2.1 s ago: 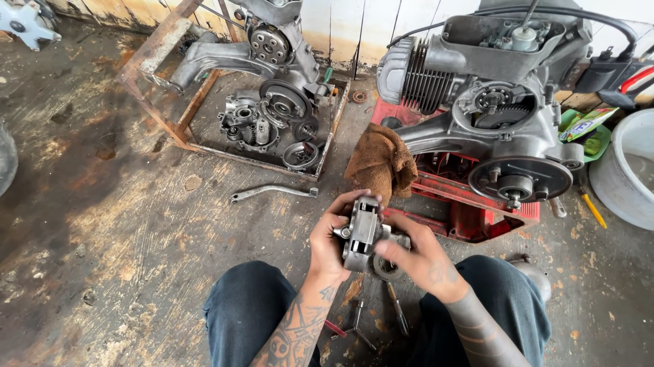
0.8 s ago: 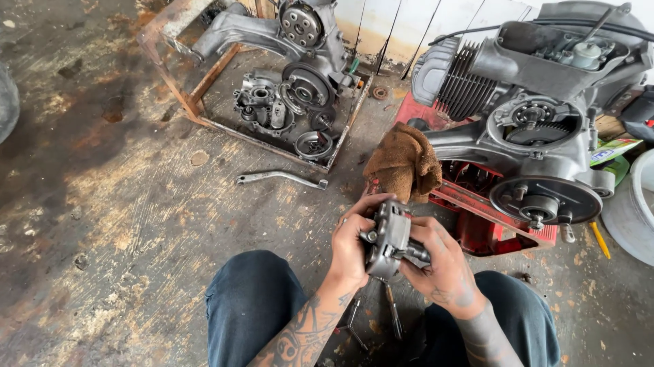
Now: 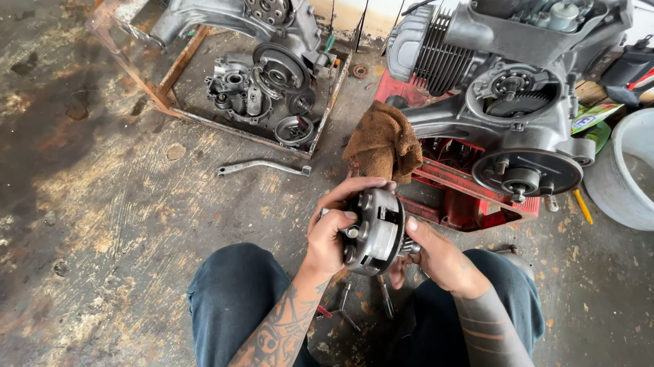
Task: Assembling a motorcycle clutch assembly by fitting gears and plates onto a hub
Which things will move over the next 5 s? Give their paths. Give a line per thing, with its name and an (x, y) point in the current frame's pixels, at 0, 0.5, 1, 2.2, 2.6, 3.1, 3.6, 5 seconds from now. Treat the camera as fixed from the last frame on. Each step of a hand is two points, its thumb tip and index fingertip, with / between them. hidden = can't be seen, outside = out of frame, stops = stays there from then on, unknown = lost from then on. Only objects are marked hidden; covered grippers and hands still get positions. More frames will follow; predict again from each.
round clutch plate with gear: (405, 243) (398, 234) (398, 239) (383, 234) (379, 238) (381, 237) (384, 242) (386, 234)
left hand: (355, 224)/(389, 180) (349, 220)/(375, 188) (362, 219)/(391, 187) (383, 200)/(410, 184) (388, 202)/(410, 190) (369, 200)/(411, 197) (375, 236)/(383, 222) (354, 200)/(399, 185)
right hand: (413, 214)/(384, 257) (385, 255)/(379, 231) (374, 247)/(392, 217) (396, 264)/(403, 223) (383, 271)/(396, 226) (365, 260)/(402, 230) (362, 263)/(406, 241) (389, 262)/(406, 223)

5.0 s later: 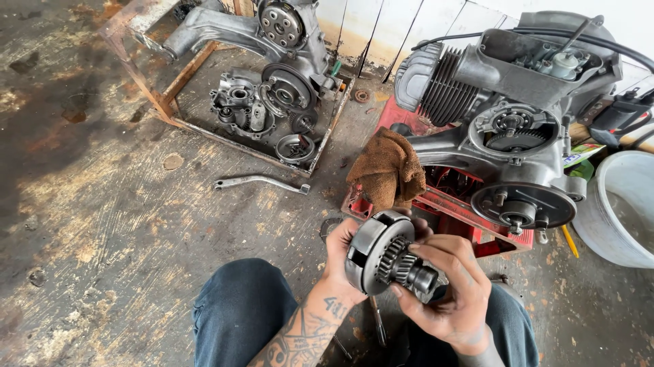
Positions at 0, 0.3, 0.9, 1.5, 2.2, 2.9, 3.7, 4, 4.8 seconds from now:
slotted metal clutch basket with shaft: (375, 252) (377, 249) (370, 242) (377, 252) (361, 246) (369, 248) (349, 234) (319, 222) (358, 234)
round clutch plate with gear: (392, 260) (406, 260) (398, 254) (400, 256) (401, 260) (402, 260) (417, 244) (480, 228) (385, 304)
left hand: (361, 223)/(407, 211) (358, 235)/(392, 206) (347, 224)/(381, 196) (355, 244)/(386, 210) (336, 234)/(375, 196) (345, 239)/(382, 198) (324, 220)/(353, 185) (293, 202)/(336, 174) (334, 224)/(362, 185)
right hand: (394, 289)/(414, 250) (392, 272)/(399, 237) (388, 275)/(410, 252) (408, 249)/(387, 240) (402, 287)/(419, 252) (396, 289)/(417, 259) (424, 270)/(442, 243) (497, 247)/(494, 216) (399, 320)/(381, 259)

